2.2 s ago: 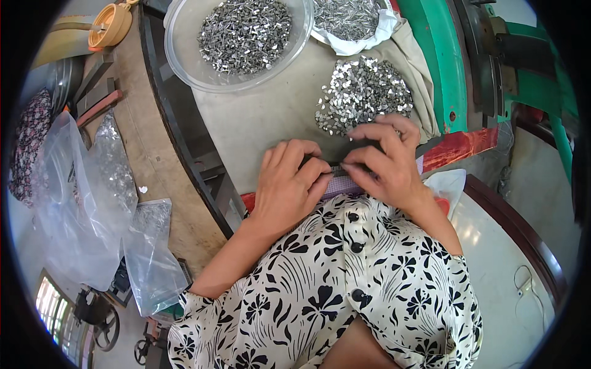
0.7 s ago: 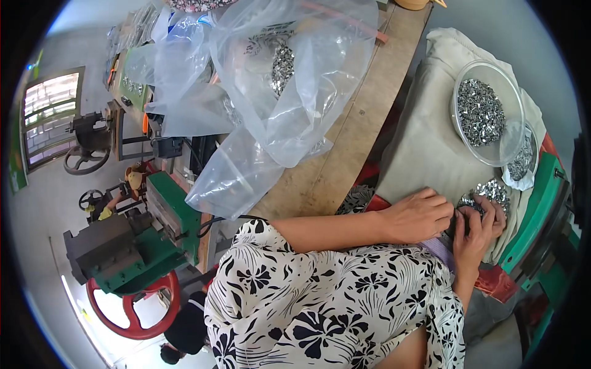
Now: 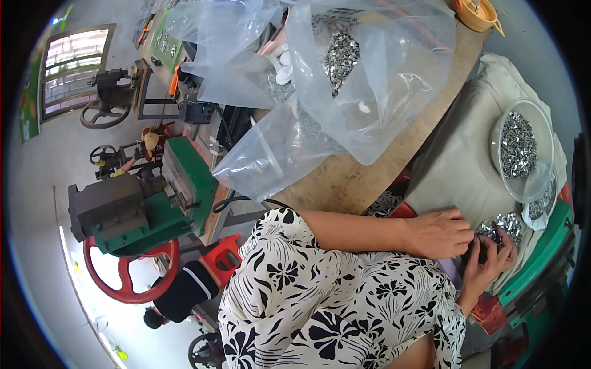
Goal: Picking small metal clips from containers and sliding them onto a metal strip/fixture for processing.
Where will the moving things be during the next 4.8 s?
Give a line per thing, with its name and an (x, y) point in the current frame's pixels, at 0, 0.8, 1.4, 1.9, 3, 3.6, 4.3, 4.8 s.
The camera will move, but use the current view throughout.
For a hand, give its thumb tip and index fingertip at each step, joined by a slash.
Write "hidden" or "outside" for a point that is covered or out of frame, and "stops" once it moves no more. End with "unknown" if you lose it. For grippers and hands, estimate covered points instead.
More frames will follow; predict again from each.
left hand: (452, 252)/(450, 247) (452, 254)/(449, 250) (450, 258)/(449, 252) (433, 257)/(446, 246) (438, 255)/(448, 249) stops
right hand: (479, 242)/(483, 240) (477, 248)/(482, 245) (479, 252)/(483, 250) (456, 269)/(464, 268) (467, 250)/(473, 252) (467, 252)/(473, 250) (465, 255)/(469, 251) (450, 268)/(457, 265)

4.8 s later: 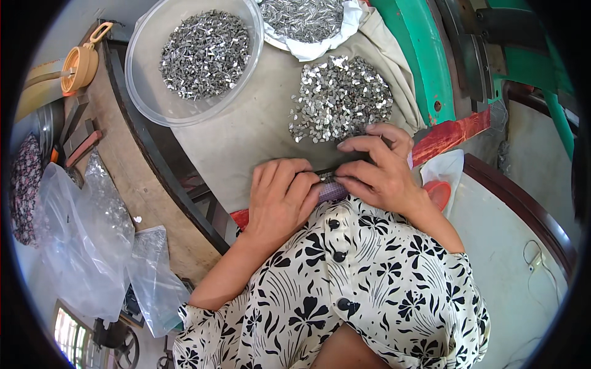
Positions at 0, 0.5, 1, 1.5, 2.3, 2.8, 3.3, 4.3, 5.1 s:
dark metal strip with row of clips: (327, 177) (328, 177) (337, 174) (336, 173) (345, 174) (342, 173) (333, 176) (328, 178) (328, 178)
left hand: (314, 189)/(312, 179) (313, 192)/(310, 176) (327, 187)/(326, 175) (325, 188)/(323, 177) (333, 186)/(335, 172) (329, 185)/(330, 175) (309, 175)/(309, 162) (301, 151)/(301, 141) (300, 155)/(296, 148)
right hand: (345, 178)/(344, 172) (335, 146)/(332, 140) (331, 151)/(335, 145) (348, 176)/(350, 165) (342, 152)/(343, 146) (340, 150)/(340, 142) (355, 167)/(359, 163) (337, 147)/(338, 142) (360, 163)/(357, 160)

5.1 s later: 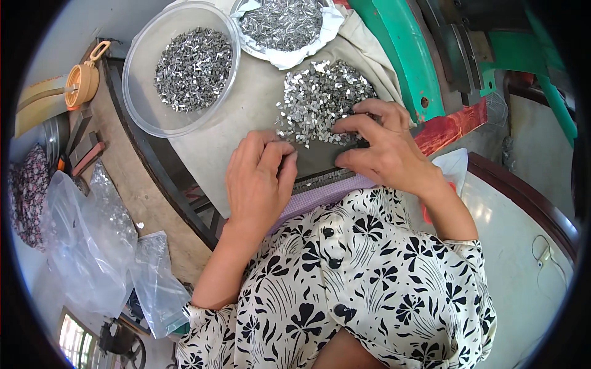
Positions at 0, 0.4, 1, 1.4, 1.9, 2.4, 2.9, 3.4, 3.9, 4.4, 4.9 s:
dark metal strip with row of clips: (319, 180) (329, 175) (334, 176) (332, 177) (336, 175) (334, 175) (330, 182) (319, 186) (331, 181) (322, 183) (319, 184)
left hand: (290, 160)/(286, 153) (315, 193)/(317, 184) (320, 189)/(321, 180) (323, 192)/(319, 176) (323, 193)/(320, 177) (321, 191)/(318, 174) (314, 199)/(314, 183) (315, 199)/(311, 181) (321, 195)/(322, 183) (304, 203)/(301, 186) (298, 202)/(297, 191)
right hand: (351, 166)/(347, 162) (352, 171)/(353, 166) (345, 167)/(339, 160) (316, 150)/(314, 145) (358, 172)/(361, 167) (357, 155)/(356, 146) (354, 158)/(356, 152) (338, 191)/(338, 185) (361, 186)/(363, 179) (356, 189)/(353, 180) (352, 188)/(353, 165)

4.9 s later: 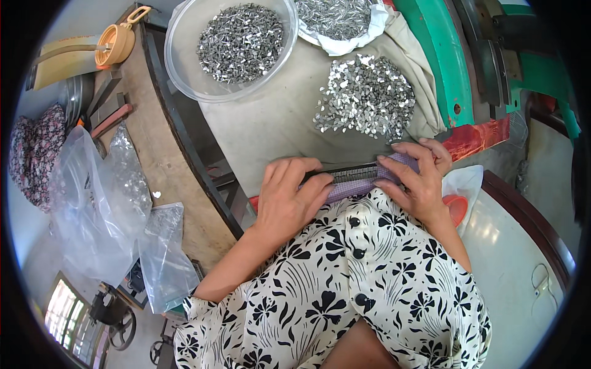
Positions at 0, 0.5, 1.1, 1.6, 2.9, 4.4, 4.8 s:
dark metal strip with row of clips: (349, 174) (344, 176) (346, 165) (353, 163) (347, 165) stops
left hand: (324, 190)/(326, 178) (316, 192)/(313, 176) (319, 180)/(317, 162) (331, 175)/(333, 165) (314, 182)/(312, 163) stops
right hand: (378, 184)/(382, 161) (377, 183)/(378, 163) (382, 171)/(382, 157) stops

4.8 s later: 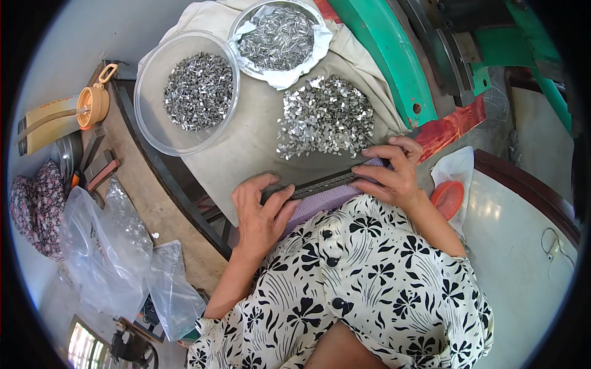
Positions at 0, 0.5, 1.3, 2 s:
right hand: (355, 185)/(358, 171) (355, 184)/(358, 170) (342, 193)/(336, 189) (357, 187)/(360, 182)

